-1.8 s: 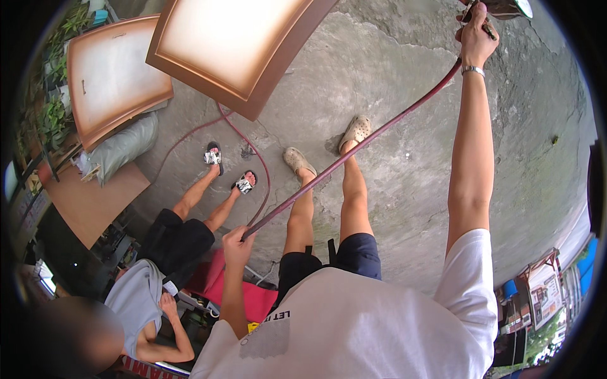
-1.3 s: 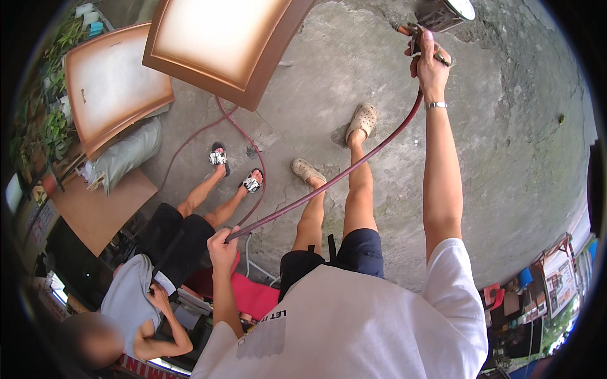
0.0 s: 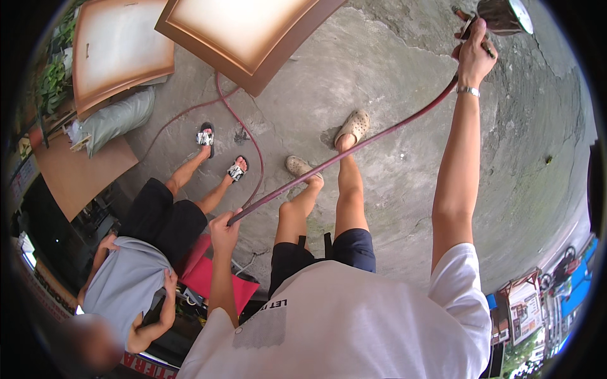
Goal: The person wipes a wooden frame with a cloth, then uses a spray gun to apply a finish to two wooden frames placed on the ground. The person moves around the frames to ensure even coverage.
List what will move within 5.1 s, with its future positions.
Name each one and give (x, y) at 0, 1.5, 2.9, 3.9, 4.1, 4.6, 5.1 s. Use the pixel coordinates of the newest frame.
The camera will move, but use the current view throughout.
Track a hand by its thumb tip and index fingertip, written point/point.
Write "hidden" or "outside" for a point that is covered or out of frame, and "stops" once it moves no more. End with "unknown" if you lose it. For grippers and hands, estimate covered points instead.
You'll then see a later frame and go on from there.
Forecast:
metal spray gun with paint cup: (493, 23) hidden hidden outside hidden hidden outside
dark red air hose: (349, 152) (539, 112) hidden outside outside hidden (519, 10)
left hand: (239, 212)/(231, 222) (439, 158)/(437, 168) (480, 65)/(479, 60) (491, 97)/(491, 93) (482, 60)/(482, 63) (478, 42)/(479, 47) (493, 106)/(492, 102)

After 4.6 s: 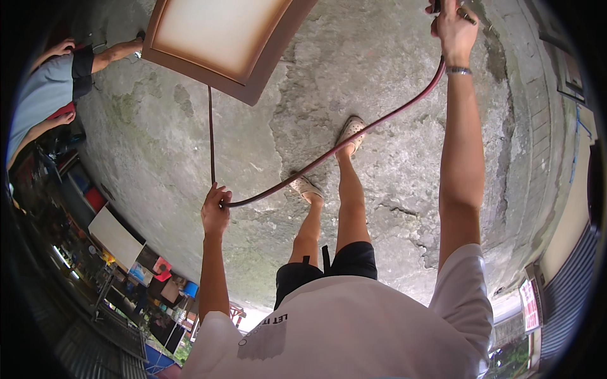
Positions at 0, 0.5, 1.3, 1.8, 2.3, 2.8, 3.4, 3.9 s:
metal spray gun with paint cup: (450, 7) (307, 136) outside (307, 139) (77, 136) hidden hidden (36, 98)
dark red air hose: (337, 148) (279, 236) (331, 145) (261, 240) (124, 215) (68, 143) hidden hidden
left hand: (227, 196)/(226, 197) (206, 213)/(208, 212) (234, 196)/(233, 197) (208, 204)/(206, 204) (97, 147)/(97, 146) (61, 91)/(61, 90) unknown
right hand: outside (307, 164)/(312, 167) outside (297, 182)/(306, 177) (91, 192)/(151, 139) unknown

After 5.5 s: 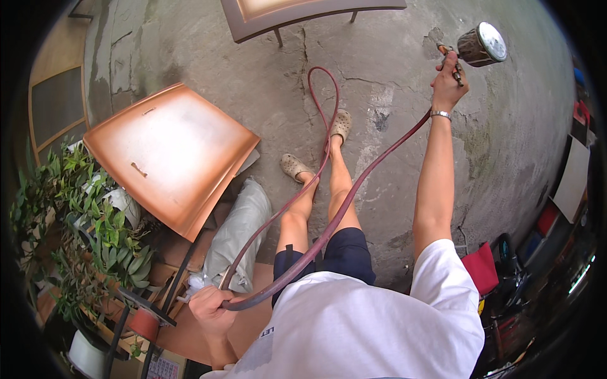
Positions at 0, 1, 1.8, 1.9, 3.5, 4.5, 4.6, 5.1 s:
metal spray gun with paint cup: (471, 51) (304, 71) (503, 72) (502, 68) hidden (91, 42) (108, 45) (153, 136)
dark red air hose: (337, 218) (256, 253) (358, 194) (358, 192) hidden hidden hidden (117, 9)
left hand: (243, 299)/(230, 299) (196, 303)/(193, 307) (249, 274)/(219, 275) (246, 270)/(215, 272) unknown
right hand: (451, 52)/(441, 55) (281, 99)/(284, 99) (481, 64)/(470, 64) (480, 63)/(468, 63) unknown

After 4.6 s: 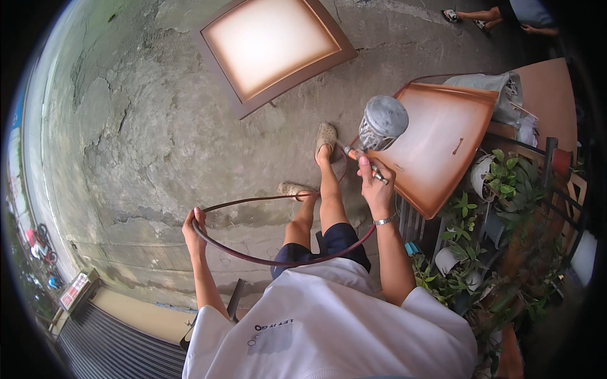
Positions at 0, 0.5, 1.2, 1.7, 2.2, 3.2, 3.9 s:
metal spray gun with paint cup: (376, 134) (442, 93) (267, 165) (376, 101) (403, 96) (380, 89) (313, 129)
dark red air hose: (283, 263) (318, 165) (230, 254) (284, 196) (298, 189) (282, 207) (253, 233)
left hand: (197, 208)/(202, 219) (224, 199)/(217, 210) (180, 217)/(181, 225) (205, 201)/(200, 209) (210, 194)/(206, 208) (211, 212)/(207, 220) (191, 217)/(193, 224)
right hand: (364, 155)/(361, 153) (423, 91)/(413, 93) (262, 180)/(261, 179) (360, 108)/(356, 111) (390, 101)/(381, 101) (361, 100)/(358, 102) (298, 143)/(297, 143)

